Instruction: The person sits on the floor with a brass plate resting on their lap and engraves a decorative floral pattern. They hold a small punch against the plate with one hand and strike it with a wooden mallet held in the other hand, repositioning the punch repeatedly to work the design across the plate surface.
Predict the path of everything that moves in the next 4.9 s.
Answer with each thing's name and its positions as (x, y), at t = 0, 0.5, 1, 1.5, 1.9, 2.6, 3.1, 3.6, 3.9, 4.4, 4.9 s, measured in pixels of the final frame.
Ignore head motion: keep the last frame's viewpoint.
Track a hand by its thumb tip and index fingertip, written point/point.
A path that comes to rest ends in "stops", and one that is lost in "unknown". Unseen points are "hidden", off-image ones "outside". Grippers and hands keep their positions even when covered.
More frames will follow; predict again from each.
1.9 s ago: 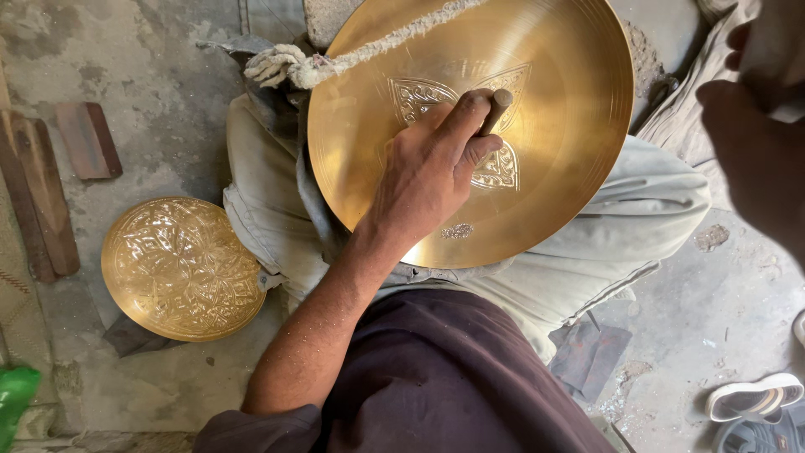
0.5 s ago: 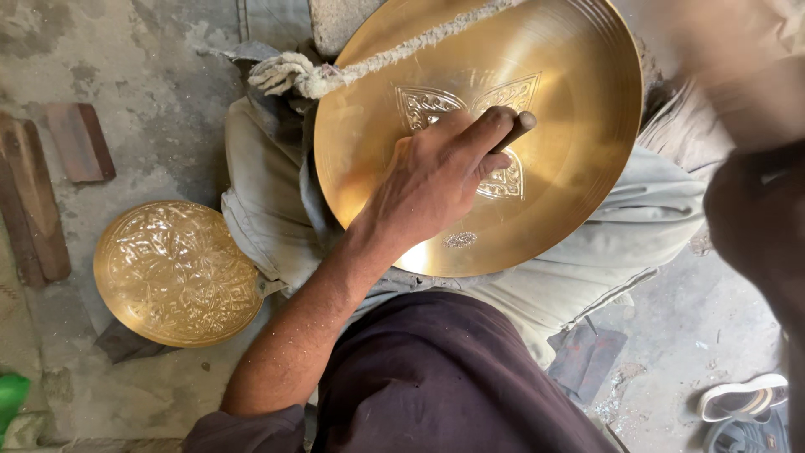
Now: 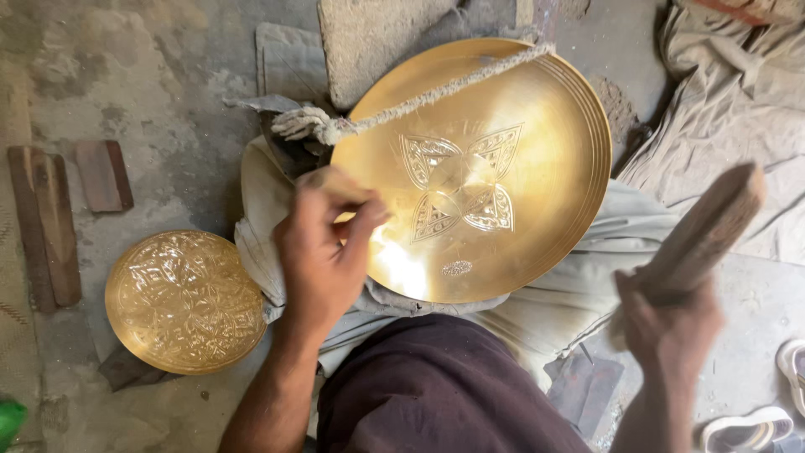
small metal punch: (342, 190) (497, 155) (507, 169) (496, 170) (483, 173) (470, 166) (466, 169) (457, 171) (456, 172) (456, 172) (434, 182)
wooden mallet stick: (686, 258) (627, 284) (664, 234) (588, 245) (569, 244) (593, 224) (586, 202) (567, 206) (576, 193) (582, 199) (568, 208)
left hand: (376, 204)/(359, 186) (501, 177)/(505, 138) (497, 179)/(519, 156) (478, 173)/(507, 160) (459, 174)/(492, 170) (470, 176)/(479, 158) (464, 178)/(477, 157) (464, 184)/(463, 166) (460, 186)/(465, 161) (465, 185)/(457, 179) (463, 195)/(448, 183)
right hand: (624, 278)/(656, 264) (590, 291)/(616, 281) (596, 254)/(624, 250) (552, 256)/(602, 240) (545, 256)/(580, 232) (568, 225)/(616, 199) (574, 224)/(609, 191) (564, 228)/(585, 191) (565, 220)/(605, 181) (579, 215)/(591, 171) (571, 213)/(577, 179)

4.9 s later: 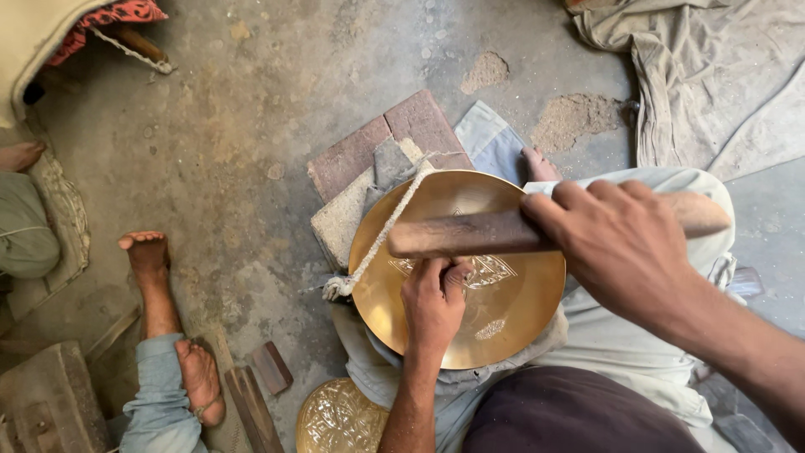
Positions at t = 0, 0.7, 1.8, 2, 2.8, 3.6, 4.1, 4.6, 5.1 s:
small metal punch: (447, 264) (442, 279) (453, 241) (453, 234) (461, 234) (474, 243) (482, 244) (492, 248) (500, 250)
wooden mallet stick: (557, 228) (544, 245) (566, 189) (540, 188) (560, 199) (588, 210) (597, 226) (605, 246) (624, 249)
left hand: (472, 262)/(458, 258) (465, 270)/(452, 264) (474, 239)/(463, 242) (474, 238)/(464, 241) (480, 242)/(467, 236) (492, 248)/(477, 234) (495, 253)/(483, 238) (487, 258)/(494, 238) (490, 260)/(504, 238)
right hand: (564, 229)/(547, 204) (560, 252)/(534, 219) (563, 187)/(558, 168) (544, 187)/(555, 168) (580, 189)/(578, 181) (598, 203)/(596, 197) (608, 222)/(599, 211) (625, 252)/(614, 230) (617, 282)/(628, 253)

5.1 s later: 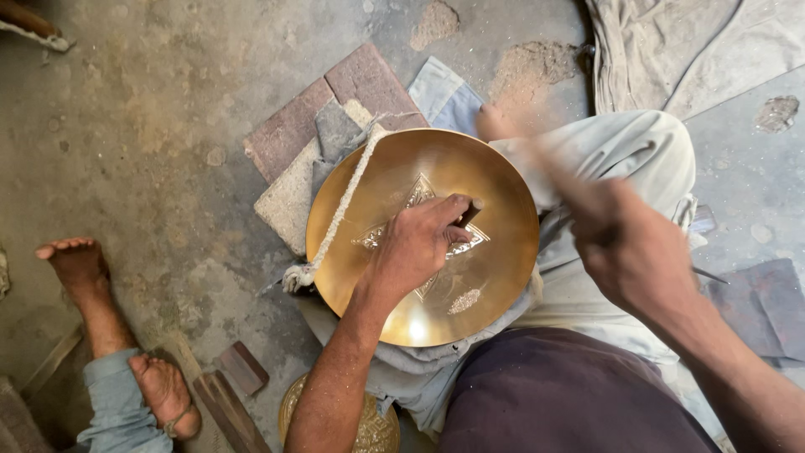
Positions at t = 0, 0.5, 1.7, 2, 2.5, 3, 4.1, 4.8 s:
large brass plate with four-petal engraving: (423, 238) (423, 238) (423, 238) (423, 238) (427, 239) (407, 247) (430, 226) (428, 221)
small metal punch: (467, 216) (474, 221) (297, 325) (331, 312) (327, 231) (304, 222) (312, 304) (348, 274)
wooden mallet stick: (591, 201) (607, 209) (632, 249) (631, 255) (572, 334) (572, 334) (572, 334) (578, 285)
left hand: (457, 228)/(469, 203) (462, 236)/(472, 214) (310, 318)/(292, 312) (347, 310)/(332, 300) (340, 236)/(314, 217) (317, 226)/(298, 210) (331, 302)/(312, 292) (369, 264)/(353, 257)
right hand: (586, 236)/(595, 205) (587, 247)/(618, 223) (608, 259)/(640, 237) (602, 259)/(635, 237) (557, 246)/(560, 217) (470, 160)/(463, 135) (517, 252)/(529, 232) (579, 301)/(581, 267)

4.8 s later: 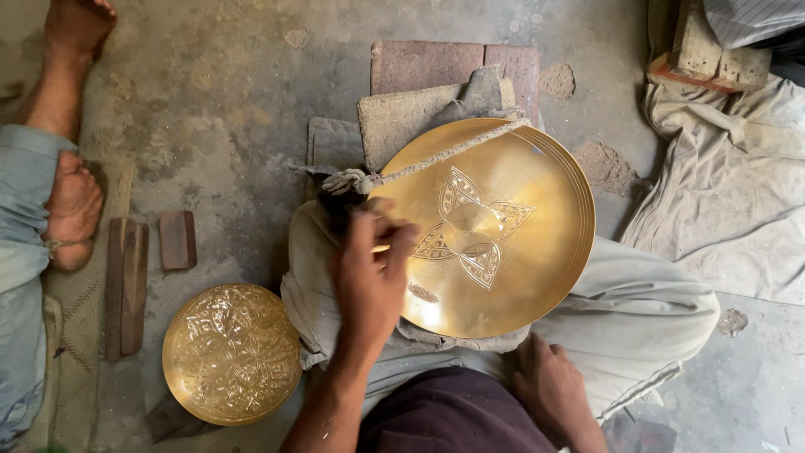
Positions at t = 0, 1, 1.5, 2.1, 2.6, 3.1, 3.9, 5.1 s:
small metal punch: (381, 221) (426, 225) (440, 218) (445, 209) (452, 209) (460, 211) (468, 224) (464, 188)
wooden mallet stick: (531, 359) (512, 138) (541, 134) (581, 114) (599, 125) (616, 133) (603, 188) (627, 154)
left hand: (408, 225)/(393, 210) (451, 213)/(438, 211) (458, 216)/(440, 205) (465, 217)/(446, 207) (469, 222)/(452, 210) (471, 227)/(459, 207) (471, 238)/(466, 207) (465, 203)/(467, 179)
right hand: (519, 373)/(534, 347) (566, 144)/(525, 101) (585, 140)/(554, 106) (606, 147)/(594, 107) (611, 160)/(605, 105) (629, 171)/(618, 123) (636, 201)/(608, 173) (631, 176)/(618, 116)

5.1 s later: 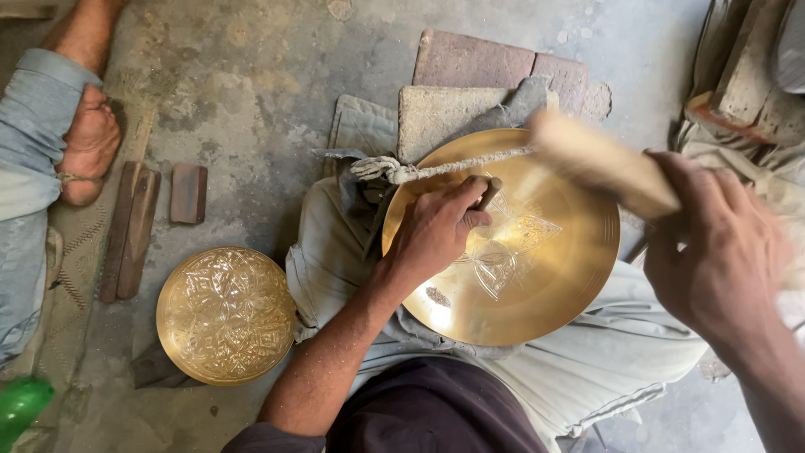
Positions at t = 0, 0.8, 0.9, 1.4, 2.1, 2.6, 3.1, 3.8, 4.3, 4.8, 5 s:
small metal punch: (487, 195) (480, 201) (481, 202) (473, 208) (462, 219) (459, 225) (455, 239) (426, 224) (454, 207) (473, 209) (493, 219)
wooden mallet stick: (667, 195) (657, 181) (651, 195) (636, 196) (615, 201) (618, 202) (604, 213) (645, 231) (649, 199) (642, 228) (633, 272)
left hand: (484, 210)/(491, 187) (483, 220)/(475, 197) (485, 222)/(475, 199) (484, 223)/(471, 201) (478, 228)/(463, 213) (478, 232)/(459, 220) (479, 239)/(460, 236) (456, 230)/(436, 214) (477, 224)/(456, 218) (486, 229)/(473, 211) (490, 240)/(494, 216)
right hand: (658, 214)/(658, 152) (647, 223)/(667, 139) (677, 200)/(636, 161) (646, 201)/(609, 158) (636, 210)/(594, 167) (627, 196)/(581, 168) (621, 208)/(584, 172) (672, 257)/(653, 194) (651, 215)/(650, 166) (649, 245)/(649, 198) (641, 289)/(639, 244)

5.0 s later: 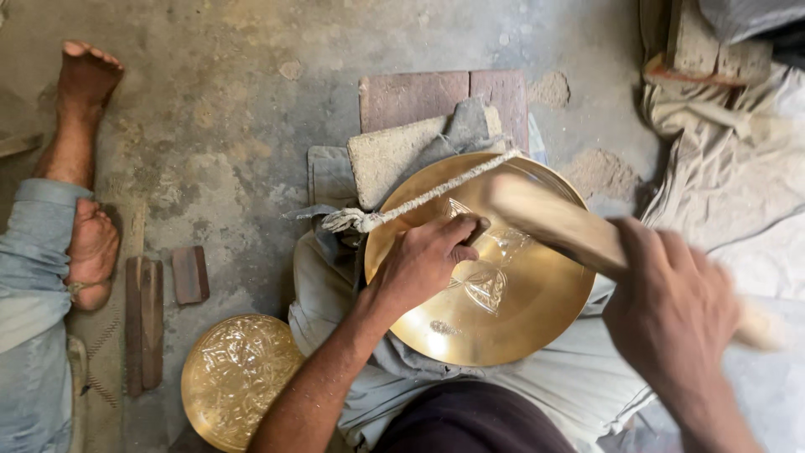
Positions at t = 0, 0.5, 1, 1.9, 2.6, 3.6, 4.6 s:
small metal punch: (474, 233) (514, 269) (499, 230) (452, 227) (495, 231) (449, 245) (453, 260)
wooden mallet stick: (623, 255) (629, 341) (660, 313) (606, 210) (670, 216) (590, 199) (580, 219)
left hand: (477, 254)/(475, 230) (488, 261)/(519, 266) (486, 247)/(501, 221) (469, 240)/(451, 228) (487, 250)/(496, 222) (466, 248)/(449, 244) (472, 257)/(457, 257)
right hand: (635, 271)/(620, 227) (585, 342)/(630, 327) (635, 336)/(674, 302) (615, 219)/(596, 171) (635, 253)/(668, 212) (594, 187)/(551, 173) (600, 213)/(566, 180)

